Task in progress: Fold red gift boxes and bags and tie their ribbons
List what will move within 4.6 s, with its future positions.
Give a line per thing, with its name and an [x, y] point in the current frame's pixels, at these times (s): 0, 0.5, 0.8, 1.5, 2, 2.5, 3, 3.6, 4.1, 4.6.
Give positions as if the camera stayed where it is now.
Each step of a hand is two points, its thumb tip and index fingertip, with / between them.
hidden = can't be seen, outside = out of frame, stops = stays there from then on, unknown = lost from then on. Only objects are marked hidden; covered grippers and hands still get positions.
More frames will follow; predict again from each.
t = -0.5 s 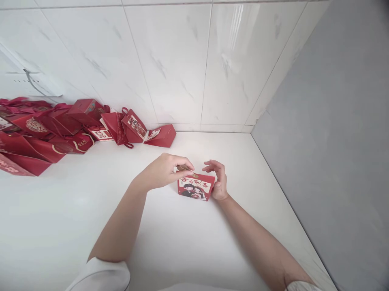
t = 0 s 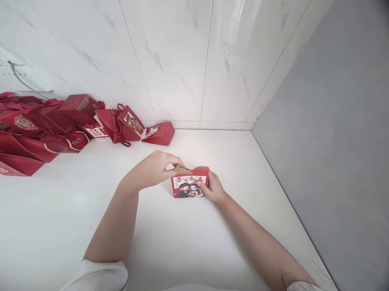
red gift box with cartoon couple and gold loop handle: [190, 184] [189, 181] [190, 179] [191, 179] [191, 180] [189, 194] [190, 192] [191, 164] [193, 159] [199, 158]
left hand: [182, 169]/[185, 174] [187, 169]/[189, 171] [192, 167]/[187, 173] [189, 166]/[184, 171] [190, 171]/[183, 179] [191, 175]/[185, 183] [191, 175]/[186, 184] [184, 153]/[183, 146] [182, 155]/[188, 156] [189, 158]/[191, 156]
right hand: [196, 181]/[194, 172] [195, 179]/[194, 170] [195, 178]/[195, 169] [196, 178]/[198, 167] [196, 175]/[197, 173] [198, 179]/[197, 182] [200, 179]/[196, 180] [198, 171]/[199, 159] [204, 164]/[202, 154] [211, 161]/[207, 154]

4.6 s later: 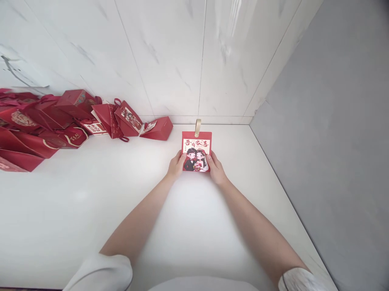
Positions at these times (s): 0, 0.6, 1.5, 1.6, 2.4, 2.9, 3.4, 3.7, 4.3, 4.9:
left hand: [186, 152]/[188, 150] [191, 156]/[190, 146] [193, 156]/[192, 150] [193, 157]/[192, 150] [189, 158]/[183, 141] [193, 163]/[190, 144] unknown
right hand: [207, 154]/[204, 148] [212, 150]/[208, 147] [211, 151]/[208, 148] [211, 151]/[208, 148] [205, 159]/[206, 148] [202, 162]/[203, 145] [205, 158]/[201, 147] stops

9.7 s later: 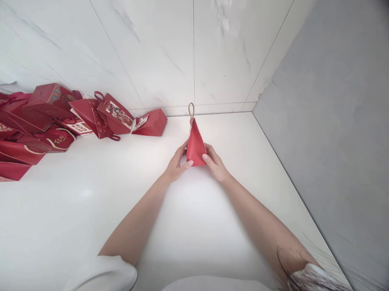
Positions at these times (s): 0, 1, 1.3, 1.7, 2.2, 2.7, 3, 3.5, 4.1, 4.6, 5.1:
red gift box with cartoon couple and gold loop handle: [196, 145] [195, 146] [196, 145] [178, 139] [171, 140] [184, 146] [188, 150] [188, 152] [191, 144] [189, 135] [198, 146]
left hand: [192, 161]/[192, 142] [193, 161]/[192, 142] [192, 160]/[191, 140] [161, 144]/[184, 138] [158, 146]/[182, 138] [171, 155]/[183, 145] [176, 161]/[188, 151] [177, 161]/[189, 153] [183, 154]/[182, 144] [180, 150]/[173, 139] [186, 154]/[184, 149]
right hand: [203, 154]/[199, 144] [203, 154]/[199, 144] [204, 154]/[199, 143] [206, 152]/[201, 140] [202, 153]/[199, 144] [205, 151]/[197, 149] [202, 152]/[196, 152] [201, 153]/[195, 153] [198, 156]/[201, 138] [199, 157]/[203, 137] [201, 152]/[201, 145]

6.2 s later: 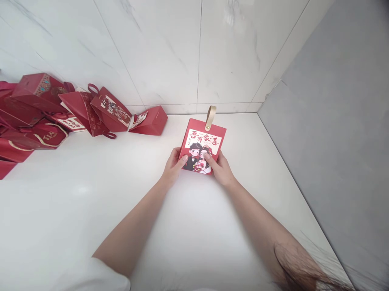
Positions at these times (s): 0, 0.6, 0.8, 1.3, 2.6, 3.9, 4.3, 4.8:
red gift box with cartoon couple and gold loop handle: [202, 147] [202, 147] [202, 147] [202, 147] [202, 147] [181, 141] [190, 138] [195, 142]
left hand: [188, 155]/[187, 150] [188, 155]/[188, 151] [188, 155]/[187, 151] [188, 155]/[188, 151] [188, 155]/[187, 150] [166, 148]/[187, 154] [188, 160]/[185, 146] [192, 164]/[188, 146]
right hand: [205, 154]/[205, 147] [205, 154]/[205, 147] [205, 154]/[205, 147] [205, 154]/[205, 147] [205, 154]/[205, 146] [207, 154]/[200, 153] [211, 152]/[203, 148] [211, 151]/[212, 141]

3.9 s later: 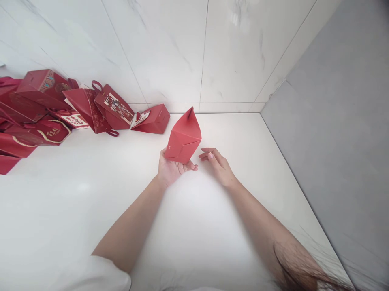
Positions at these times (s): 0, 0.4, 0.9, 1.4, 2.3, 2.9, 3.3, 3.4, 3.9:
red gift box with cartoon couple and gold loop handle: [184, 139] [193, 137] [198, 141] [197, 137] [199, 146] [198, 144] [197, 140] [196, 141] [186, 143]
left hand: [169, 146]/[190, 153] [190, 158]/[187, 144] [195, 163]/[191, 144] [193, 159]/[190, 145] [193, 163]/[185, 141] [187, 154]/[175, 135] [192, 158]/[184, 139] [198, 164]/[188, 142] [184, 154]/[177, 144]
right hand: [210, 153]/[202, 151] [214, 151]/[205, 147] [214, 150]/[214, 140] [212, 150]/[211, 143] [219, 149]/[216, 137] [221, 150]/[209, 145] [208, 161]/[199, 158] [207, 163]/[199, 161] [208, 157]/[202, 160]

